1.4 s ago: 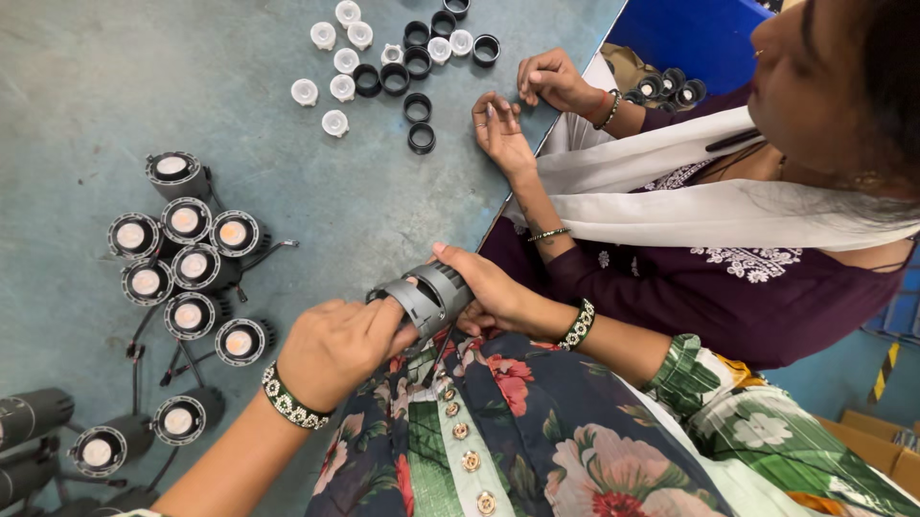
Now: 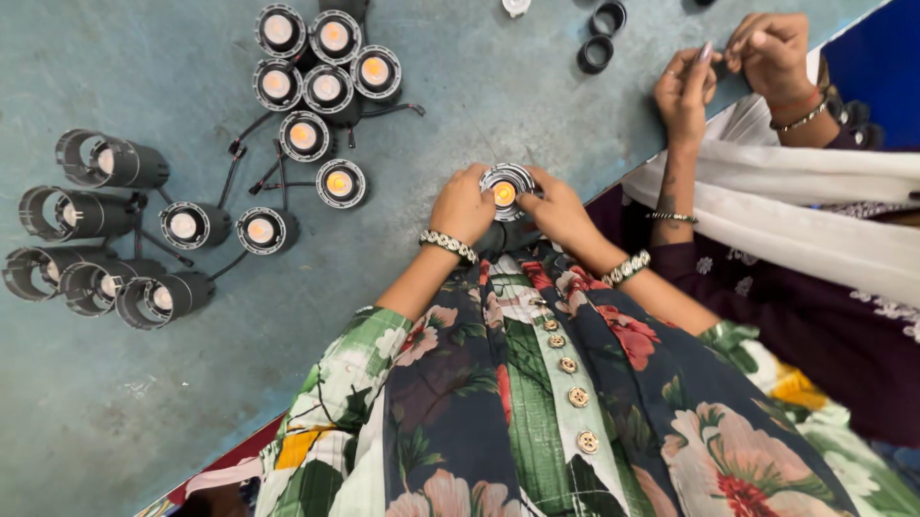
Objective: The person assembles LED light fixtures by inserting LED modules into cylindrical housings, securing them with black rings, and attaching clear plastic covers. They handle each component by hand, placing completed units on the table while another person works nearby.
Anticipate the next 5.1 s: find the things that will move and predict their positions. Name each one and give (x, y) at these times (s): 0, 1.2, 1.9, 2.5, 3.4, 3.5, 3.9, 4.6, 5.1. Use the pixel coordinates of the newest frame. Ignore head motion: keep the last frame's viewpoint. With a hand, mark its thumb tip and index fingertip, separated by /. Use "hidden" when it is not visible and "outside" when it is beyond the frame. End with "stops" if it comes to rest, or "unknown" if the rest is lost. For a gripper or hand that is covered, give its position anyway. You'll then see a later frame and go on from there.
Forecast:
gray cylindrical LED fixture: (505, 194) (501, 204) (511, 203) (507, 202) (521, 208) (521, 212) (526, 215) (537, 209) (535, 228)
left hand: (488, 189)/(486, 171) (488, 194)/(478, 185) (497, 193)/(492, 177) (492, 193)/(488, 179) (493, 233)/(491, 190) (491, 246)/(491, 205) (501, 244)/(493, 209) (502, 239)/(505, 205) (518, 253)/(523, 222)
right hand: (520, 199)/(517, 176) (510, 197)/(513, 178) (528, 200)/(529, 177) (517, 193)/(529, 184) (567, 165)/(530, 188) (563, 163)/(529, 189) (573, 166)/(532, 199) (592, 166)/(551, 179) (548, 183)/(528, 219)

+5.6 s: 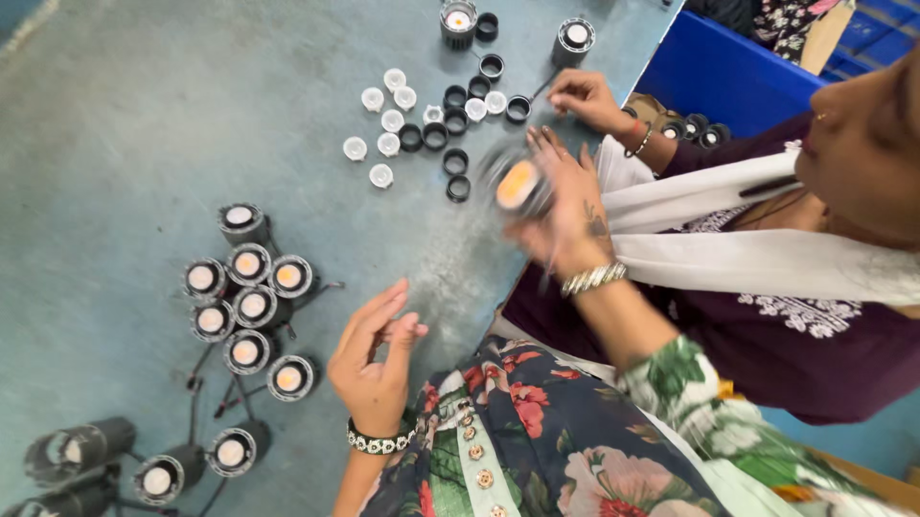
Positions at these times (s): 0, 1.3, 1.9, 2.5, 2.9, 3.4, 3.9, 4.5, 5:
gray cylindrical LED fixture: (574, 42) (574, 42) (623, 50) (454, 255) (453, 308) (454, 303) (446, 307) (459, 333) (446, 304)
black retaining ring: (576, 33) (576, 33) (625, 44) (451, 243) (448, 304) (448, 300) (438, 305) (453, 335) (439, 306)
left hand: (407, 321)/(399, 300) (417, 359)/(408, 344) (418, 363)/(409, 345) (399, 332)/(393, 312) (459, 323)/(443, 283) (451, 318)/(441, 283) (443, 318)/(434, 285) (462, 356)/(456, 313) (456, 319)/(436, 280)
right hand: (561, 171)/(541, 153) (632, 32)/(673, 21) (594, 60)/(640, 41) (477, 279)/(443, 236) (459, 343)/(438, 289) (450, 341)/(435, 288) (444, 340)/(437, 285) (477, 372)/(447, 334) (436, 330)/(441, 277)

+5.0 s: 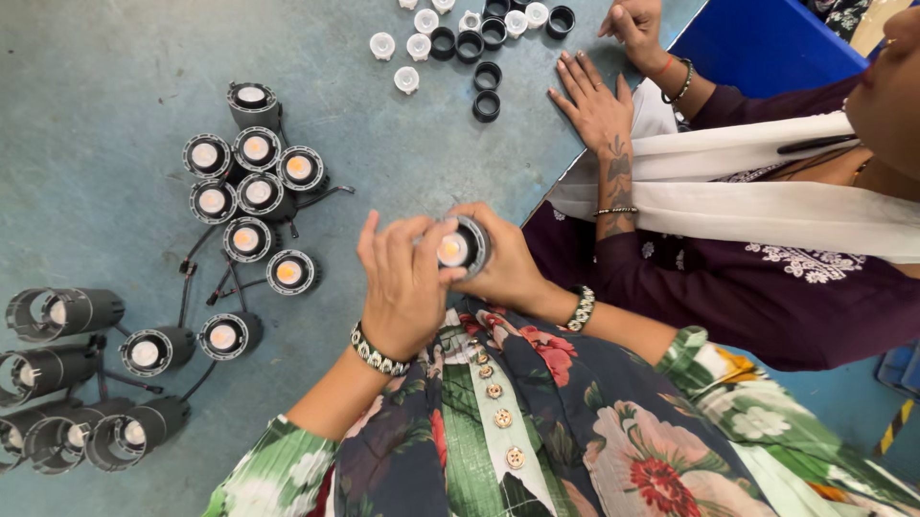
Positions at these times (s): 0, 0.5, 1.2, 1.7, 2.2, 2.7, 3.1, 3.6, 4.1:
gray cylindrical LED fixture: (460, 248) (471, 274) (466, 258) (457, 264) (449, 266) (448, 281) (452, 290) (459, 280) (444, 266)
black retaining ring: (453, 250) (468, 276) (461, 261) (450, 266) (439, 266) (438, 283) (447, 293) (453, 282) (435, 262)
left hand: (462, 269)/(447, 221) (464, 298)/(472, 255) (447, 284)/(457, 245) (452, 294)/(442, 242) (453, 279)/(424, 242) (439, 280)/(449, 257) (445, 303)/(455, 272) (447, 314)/(457, 266) (448, 304)/(413, 247)
right hand: (436, 278)/(450, 221) (477, 311)/(457, 266) (466, 293)/(454, 237) (460, 299)/(447, 244) (453, 302)/(440, 248) (452, 314)/(436, 263) (466, 318)/(439, 269) (469, 317)/(434, 256) (452, 316)/(433, 263)

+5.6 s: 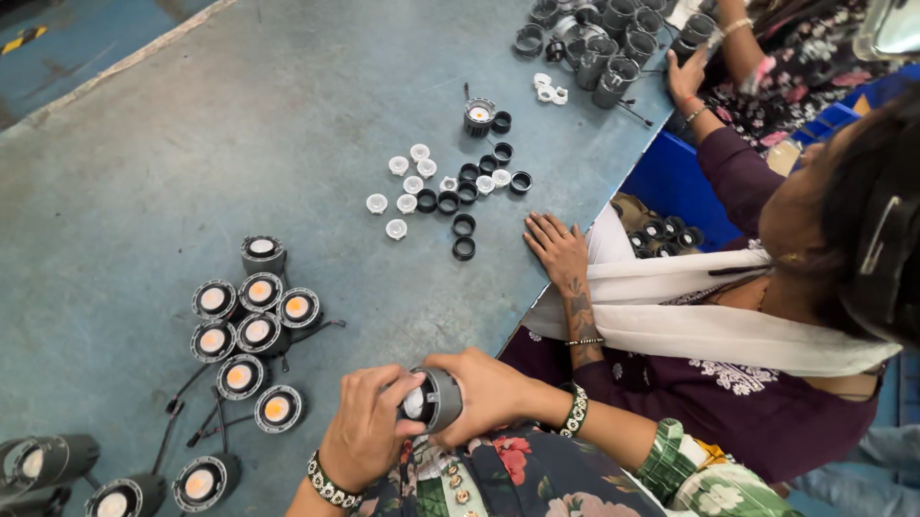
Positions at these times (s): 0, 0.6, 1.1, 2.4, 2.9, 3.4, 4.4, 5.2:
gray cylindrical LED fixture: (430, 399) (447, 384) (437, 393) (426, 396) (428, 402) (431, 399) (422, 379) (432, 362)
black retaining ring: (415, 402) (434, 387) (423, 396) (412, 398) (413, 406) (418, 404) (408, 379) (427, 360)
left hand: (424, 420)/(415, 375) (430, 419)/(434, 374) (432, 420)/(412, 371) (421, 412)/(395, 388) (413, 428)/(409, 388) (411, 431)/(418, 389) (399, 404)/(412, 365) (429, 384)/(410, 344)
right hand: (440, 441)/(434, 390) (452, 422)/(440, 365) (446, 431)/(435, 378) (444, 432)/(425, 380) (444, 438)/(419, 387) (444, 437)/(422, 385) (432, 419)/(418, 362) (439, 403)/(423, 354)

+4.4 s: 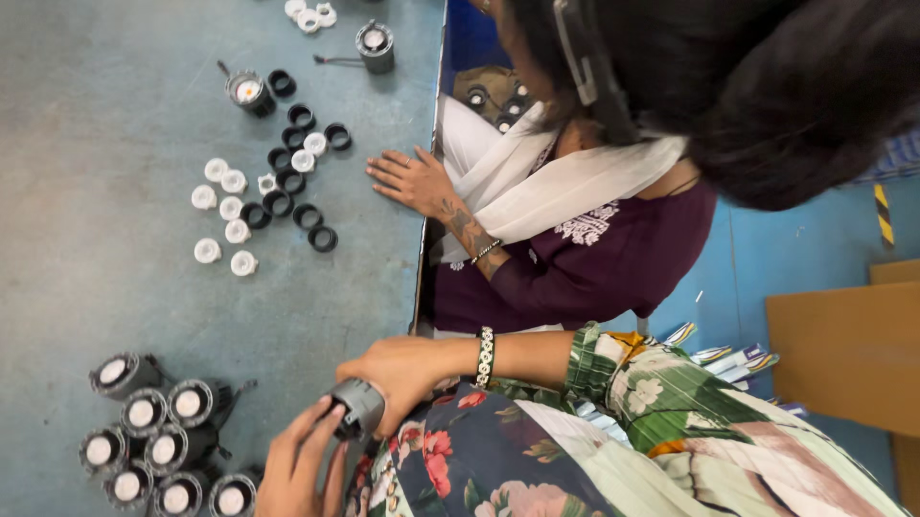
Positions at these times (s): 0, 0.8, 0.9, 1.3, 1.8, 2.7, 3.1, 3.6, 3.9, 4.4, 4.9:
gray cylindrical LED fixture: (356, 408) (348, 396) (344, 394) (323, 407) (348, 402) (329, 406) (343, 404) (332, 403) (341, 403) (340, 417) (323, 420)
black retaining ring: (342, 416) (342, 397) (339, 394) (293, 426) (246, 441) (305, 432) (319, 428) (308, 428) (334, 410) (325, 434) (308, 435)
left hand: (345, 444)/(334, 406) (348, 426)/(305, 403) (341, 424)/(293, 405) (318, 434)/(266, 415) (214, 473)/(233, 421) (329, 448)/(276, 421) (336, 450)/(307, 420) (340, 439)/(289, 410) (326, 468)/(248, 441) (335, 466)/(306, 427) (331, 453)/(280, 424)
right hand: (385, 439)/(349, 390) (382, 423)/(345, 384) (381, 423)/(341, 382) (363, 442)/(319, 397) (346, 432)/(305, 388) (360, 415)/(311, 380) (384, 423)/(332, 387) (369, 419)/(316, 381) (368, 433)/(314, 392) (375, 439)/(317, 410) (359, 439)/(300, 400)

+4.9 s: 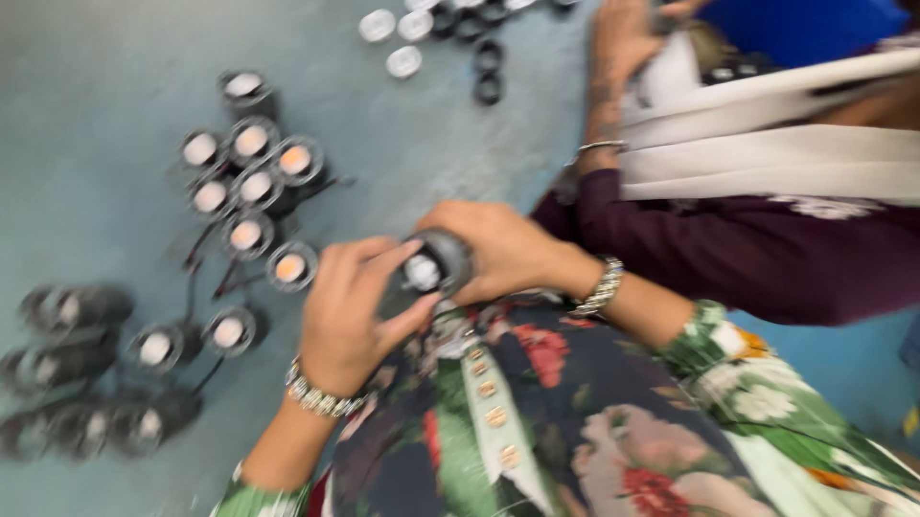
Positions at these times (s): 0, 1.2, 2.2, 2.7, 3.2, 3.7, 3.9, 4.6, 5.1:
right hand: (448, 301)/(418, 232) (450, 315)/(413, 252) (450, 301)/(421, 238) (454, 300)/(419, 239) (456, 297)/(420, 242) (459, 299)/(428, 240) (466, 303)/(431, 247) (456, 305)/(426, 248) (454, 302)/(424, 245)

